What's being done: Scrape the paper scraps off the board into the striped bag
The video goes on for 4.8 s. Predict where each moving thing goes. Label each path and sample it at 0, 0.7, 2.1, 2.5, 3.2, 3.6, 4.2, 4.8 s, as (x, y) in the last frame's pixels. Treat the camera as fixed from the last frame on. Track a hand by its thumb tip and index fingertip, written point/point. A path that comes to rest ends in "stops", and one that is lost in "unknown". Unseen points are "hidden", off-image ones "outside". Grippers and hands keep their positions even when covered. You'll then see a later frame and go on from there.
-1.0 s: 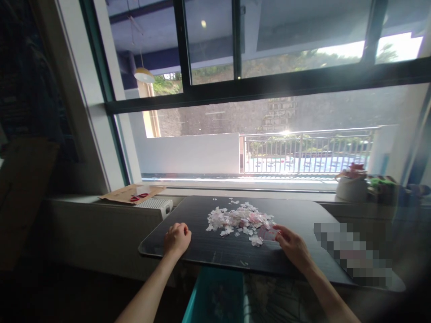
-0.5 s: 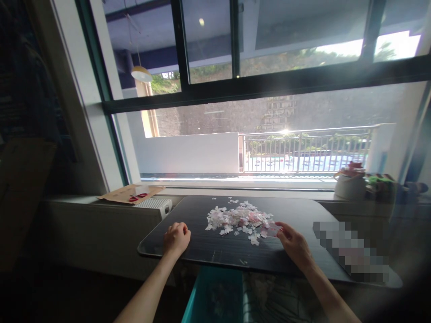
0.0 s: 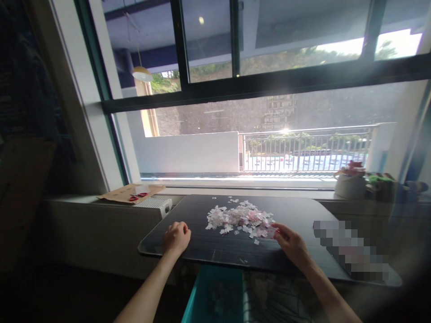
pink transparent protractor: (267, 231) (268, 243) (268, 235) (266, 235) (266, 241) (268, 247) (269, 240) (268, 232)
white paper scrap: (257, 241) (260, 256) (262, 265) (262, 265) (262, 265) (262, 266) hidden hidden
small clump of paper scraps: hidden hidden (255, 243) (253, 243) (257, 251) (259, 262) hidden hidden
right hand: (276, 233)/(271, 226) (278, 238)/(270, 233) (278, 235)/(271, 228) (276, 236)/(269, 229) (277, 239)/(269, 234) (276, 240)/(268, 236) (278, 237)/(271, 232) (278, 233)/(272, 227)

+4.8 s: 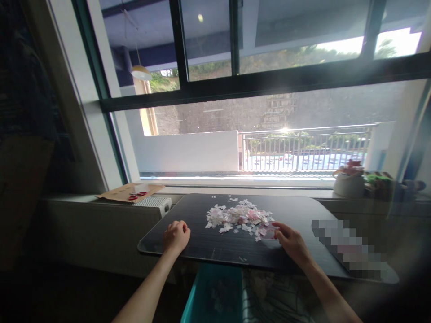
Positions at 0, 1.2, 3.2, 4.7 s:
pink transparent protractor: (267, 231) (270, 230) (267, 232) (268, 246)
right hand: (277, 231)/(271, 226) (278, 231)/(273, 225) (276, 231)/(271, 225) (276, 236)/(269, 235)

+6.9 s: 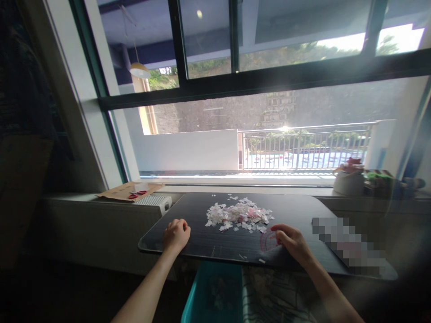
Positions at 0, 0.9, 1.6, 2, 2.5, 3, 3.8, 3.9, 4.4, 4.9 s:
pink transparent protractor: (269, 240) (268, 245) (267, 244) (268, 240) (270, 227) (272, 226) (273, 225) (273, 224) (261, 233) (264, 229)
right hand: (276, 235)/(269, 233) (275, 235)/(268, 235) (275, 234)/(269, 234) (276, 232)/(270, 231) (279, 226)/(275, 222) (281, 224)/(277, 220) (283, 223)/(279, 220) (282, 223)/(279, 220) (271, 231)/(266, 227) (272, 230)/(266, 226)

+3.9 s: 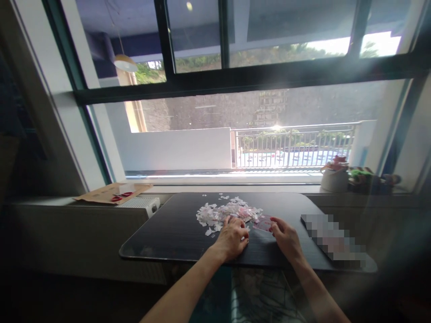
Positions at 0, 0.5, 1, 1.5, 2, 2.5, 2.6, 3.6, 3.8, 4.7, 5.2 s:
pink transparent protractor: (263, 223) (252, 232) (254, 228) (254, 228) (251, 232) (257, 246) (258, 248) (255, 228) stops
white paper scrap: hidden (238, 241) (238, 241) (238, 241) (243, 245) (251, 265) (253, 268) hidden hidden hidden hidden
left hand: (248, 239)/(249, 239) (206, 218)/(207, 216) (186, 226)/(182, 224) (186, 226)/(182, 224) (186, 226)/(182, 224) (186, 226)/(182, 224) (186, 226)/(182, 224) (185, 226)/(182, 224) (185, 225)/(182, 224) (183, 223)/(180, 219) (183, 223)/(180, 220)
right hand: (273, 222)/(270, 218) (261, 230)/(257, 226) (262, 229)/(257, 225) (262, 227)/(257, 223) (261, 230)/(255, 227) (264, 234)/(258, 237) (264, 235)/(258, 238) (263, 227)/(259, 223) stops

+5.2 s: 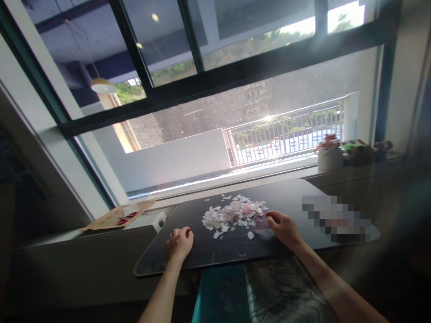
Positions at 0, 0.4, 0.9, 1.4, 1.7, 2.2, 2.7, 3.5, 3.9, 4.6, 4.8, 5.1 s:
pink transparent protractor: (261, 222) (261, 224) (258, 232) (261, 240) (259, 241) (262, 223) (261, 222) (264, 219) (263, 223) (260, 224) (263, 231) (262, 234)
white paper scrap: (251, 235) (251, 237) (252, 244) (254, 254) (256, 257) hidden hidden hidden hidden hidden hidden hidden
white paper scrap: hidden hidden hidden hidden hidden hidden hidden (254, 229) (253, 232) (251, 233) (257, 246) (256, 250)
right hand: (269, 219)/(263, 216) (269, 219)/(263, 217) (266, 224)/(260, 224) (267, 228)/(261, 230) (266, 230)/(259, 232) (269, 219)/(265, 217) (269, 219)/(264, 217) (271, 217)/(267, 214) (269, 218)/(265, 218) (268, 220)/(263, 218) (269, 222)/(263, 224) (268, 223)/(263, 226)

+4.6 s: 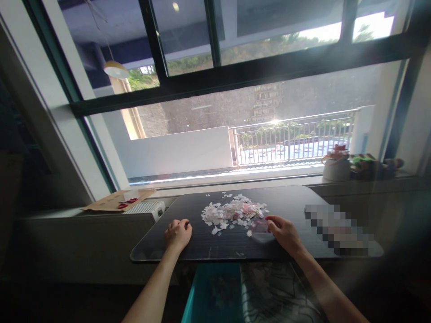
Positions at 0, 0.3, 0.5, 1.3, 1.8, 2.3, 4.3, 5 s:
pink transparent protractor: (260, 226) (262, 233) (261, 236) (259, 241) (236, 226) (228, 223) (240, 221) (232, 238)
white paper scrap: (249, 233) (254, 247) (254, 251) hidden hidden hidden hidden hidden
right hand: (268, 222)/(263, 220) (269, 224)/(263, 226) (268, 226)/(263, 228) (264, 232)/(259, 234) (244, 225)/(239, 220) (235, 225)/(231, 221) (247, 224)/(244, 219) (243, 233)/(238, 231)

